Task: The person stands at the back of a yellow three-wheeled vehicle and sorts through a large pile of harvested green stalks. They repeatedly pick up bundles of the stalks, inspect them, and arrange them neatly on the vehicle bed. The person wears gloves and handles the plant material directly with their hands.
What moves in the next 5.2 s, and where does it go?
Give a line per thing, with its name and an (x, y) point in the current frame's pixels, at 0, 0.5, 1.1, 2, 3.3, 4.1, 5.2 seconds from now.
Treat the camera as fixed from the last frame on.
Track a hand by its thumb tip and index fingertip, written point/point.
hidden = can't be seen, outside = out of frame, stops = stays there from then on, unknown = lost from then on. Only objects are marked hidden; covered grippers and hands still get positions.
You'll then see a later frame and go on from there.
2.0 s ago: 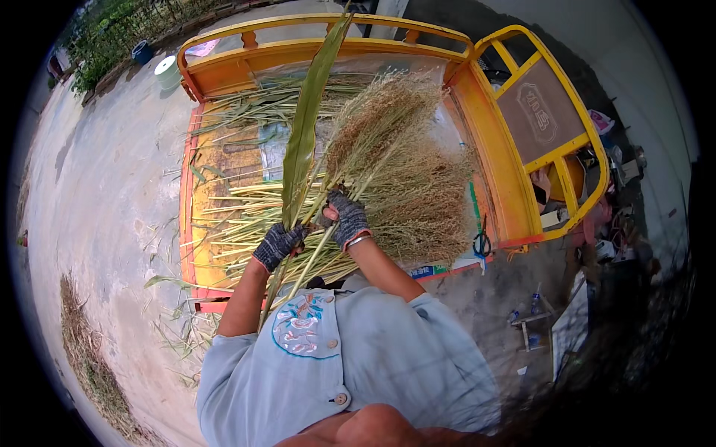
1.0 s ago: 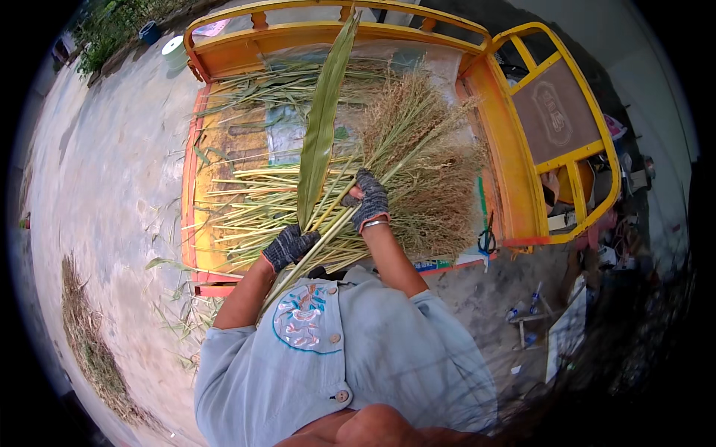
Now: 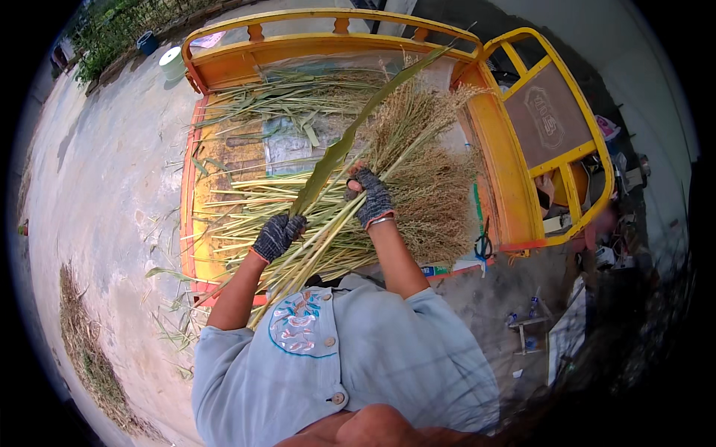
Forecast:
bunch of pale sorghum stalks: (358, 199) (385, 209) (355, 216) hidden hidden hidden hidden
long green leaf: (347, 140) (273, 174) (128, 332) hidden hidden hidden hidden
leafy bundle of sorghum stalks: (313, 96) (313, 96) (313, 96) (313, 96) (363, 96) (361, 201) (354, 186)
left hand: (298, 219)/(298, 231) (232, 253)/(230, 260) (172, 328)/(159, 340) (299, 179)/(297, 167) (342, 114)/(335, 107) (341, 199)/(336, 182) (338, 239)/(340, 227)
right hand: (362, 167)/(359, 166) (434, 178)/(426, 184) (382, 195)/(379, 198) (359, 205)/(364, 190) (357, 194)/(363, 181) (359, 216)/(348, 212) (355, 213)/(358, 208)

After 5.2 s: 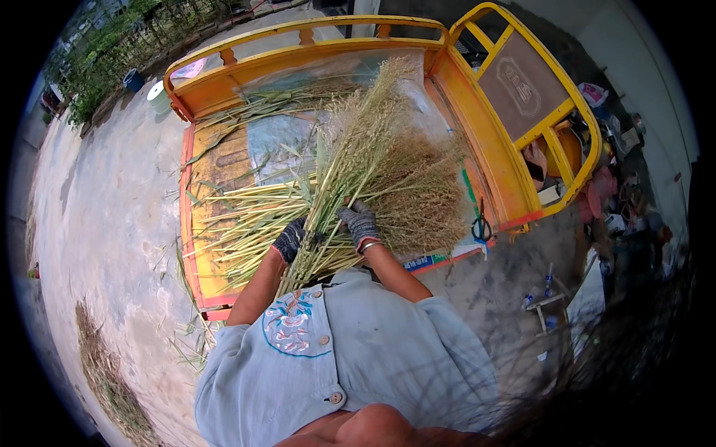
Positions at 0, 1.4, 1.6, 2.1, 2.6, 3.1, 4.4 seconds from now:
leafy bundle of sorghum stalks: (333, 184) (290, 190) (284, 205) (284, 198) (290, 192) (280, 200) (236, 205)
small bunch of sorghum stalks: hidden (371, 213) (365, 212) (364, 232) (350, 240) (339, 226) (320, 256)
left hand: (321, 235)/(323, 225) (310, 243)/(301, 228) (305, 272)/(299, 268) (262, 235)/(259, 234) (269, 217)/(265, 216) (282, 244)/(260, 231) (256, 231)/(248, 229)
right hand: (337, 210)/(340, 205) (407, 178)/(395, 191) (409, 167)/(398, 181) (389, 182)/(381, 188) (355, 204)/(351, 206) (353, 187)/(346, 198) (323, 225)/(317, 231)

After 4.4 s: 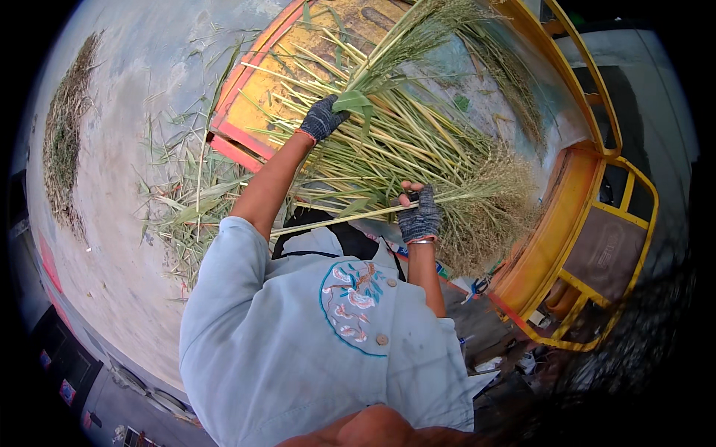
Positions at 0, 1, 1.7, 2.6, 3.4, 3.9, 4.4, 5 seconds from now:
leafy bundle of sorghum stalks: (364, 78) (370, 51) (494, 112) (478, 124) (454, 65) (500, 129) (508, 134) (404, 39)
small bunch of sorghum stalks: (394, 208) (419, 161) (440, 183) (474, 175) (494, 158) (481, 155) (531, 184) (448, 190)
left hand: (349, 114)/(342, 102) (322, 121)/(328, 101) (408, 152)/(412, 132) (413, 176)/(427, 157) (389, 144)/(395, 123) (402, 159)/(416, 136) (383, 140)/(395, 122) (363, 87)/(363, 75)
right hand: (424, 186)/(414, 186) (462, 138)/(458, 137) (478, 147)/(474, 147) (538, 151)/(515, 155) (551, 148)/(538, 153) (535, 142)/(521, 123) (581, 190)/(575, 174) (487, 208)/(482, 200)

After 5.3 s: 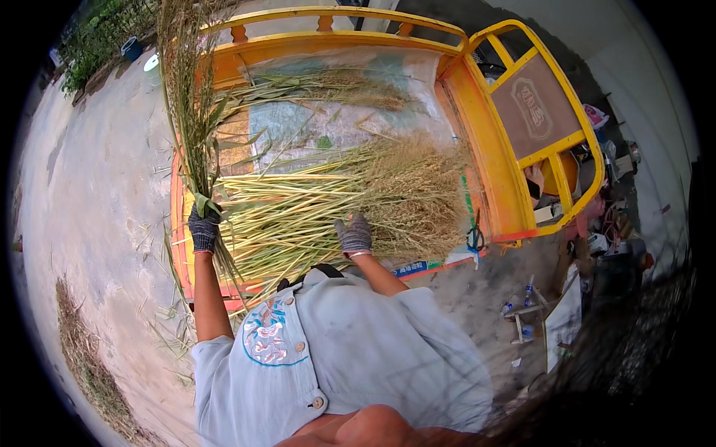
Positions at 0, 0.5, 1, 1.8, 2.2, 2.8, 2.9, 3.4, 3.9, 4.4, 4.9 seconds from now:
leafy bundle of sorghum stalks: (198, 156) (73, 199) (244, 165) (271, 173) (238, 196) (180, 300) (181, 329) (170, 396) (175, 280) (201, 270) (196, 258)
single green sorghum stalk: hidden hidden hidden hidden (262, 216) (208, 245) (210, 263) (198, 308) (206, 262) (288, 194) (323, 217)
left hand: (216, 207)/(212, 203) (113, 234)/(107, 232) (252, 246)/(256, 236) (272, 261)/(269, 251) (250, 278)/(248, 270) (236, 364)/(232, 358) (243, 385)/(236, 380) (228, 397)/(219, 399) (222, 311)/(216, 307) (220, 335)/(212, 331) (231, 300)/(229, 300)
right hand: (339, 224)/(353, 210) (338, 225)/(337, 217) (326, 226)/(331, 211) (298, 186)/(296, 187) (268, 194)/(264, 197) (209, 161)/(209, 176) (206, 149)/(206, 164) (165, 229)/(171, 241) (189, 209)/(193, 220) (336, 118)/(334, 129) (379, 161)/(372, 169)

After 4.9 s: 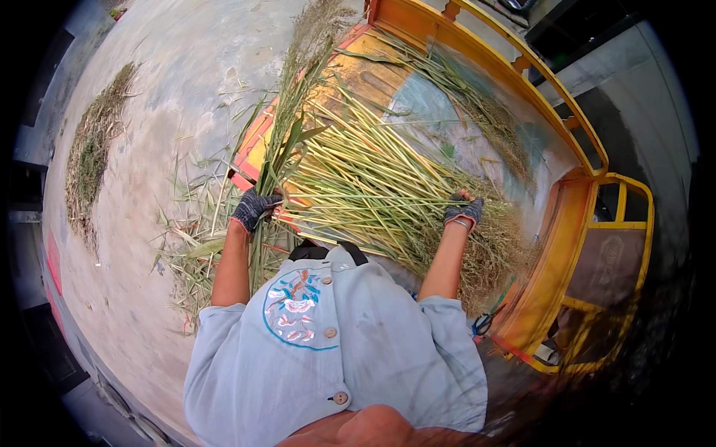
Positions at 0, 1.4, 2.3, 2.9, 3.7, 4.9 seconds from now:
leafy bundle of sorghum stalks: (282, 140) (472, 131) (375, 20) (392, 66) (427, 127) (534, 215)
blue-handled scissors: (484, 321) (484, 321) (478, 316) (425, 265) (435, 309) (472, 342)
left hand: (280, 197)/(277, 195) (454, 173)/(450, 168) (368, 38)/(366, 53) (381, 43)/(388, 55) (431, 99)/(434, 112) (545, 216)/(538, 223)
right hand: (480, 199)/(471, 200) (502, 130)/(489, 123) (470, 315)/(477, 319) (436, 269)/(424, 264) (440, 296)/(449, 302) (471, 327)/(477, 335)

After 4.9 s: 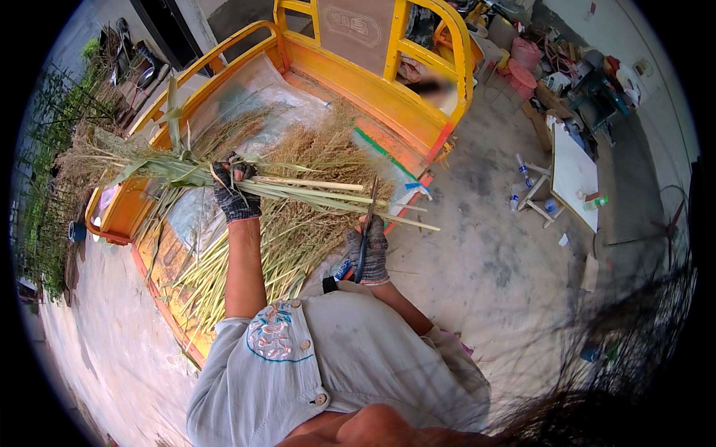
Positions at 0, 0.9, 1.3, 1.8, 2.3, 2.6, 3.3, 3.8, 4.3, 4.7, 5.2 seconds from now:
leafy bundle of sorghum stalks: (213, 175) (107, 312) (138, 226) (223, 204) (139, 344) (150, 354) (190, 286) (189, 446) (206, 413) (184, 328) (188, 340)
sorghum stalk with seed head: hidden hidden hidden (269, 238) (273, 255) (260, 276) (261, 252) (274, 225) hidden hidden hidden
blue-handled scissors: (367, 229) (395, 170) (397, 178) (397, 178) (397, 178) (397, 178) (397, 178) (397, 178) (397, 178) (397, 178) hidden
left hand: (213, 162)/(223, 167) (112, 303)/(116, 297) (167, 251)/(170, 254) (252, 276)/(252, 276) (179, 366)/(180, 369) (190, 374)/(191, 374) (235, 343)/(232, 343) outside (254, 415)/(256, 410) (236, 368)/(236, 363) (261, 365)/(253, 365)
right hand: (345, 232)/(362, 220) (394, 179)/(398, 174) (325, 160)/(326, 163) (264, 264)/(260, 265) (273, 204)/(270, 206) (256, 222)/(252, 224) (258, 218)/(257, 222) (270, 171)/(269, 176) (280, 225)/(283, 228) (207, 314)/(209, 313) (199, 311)/(202, 310)

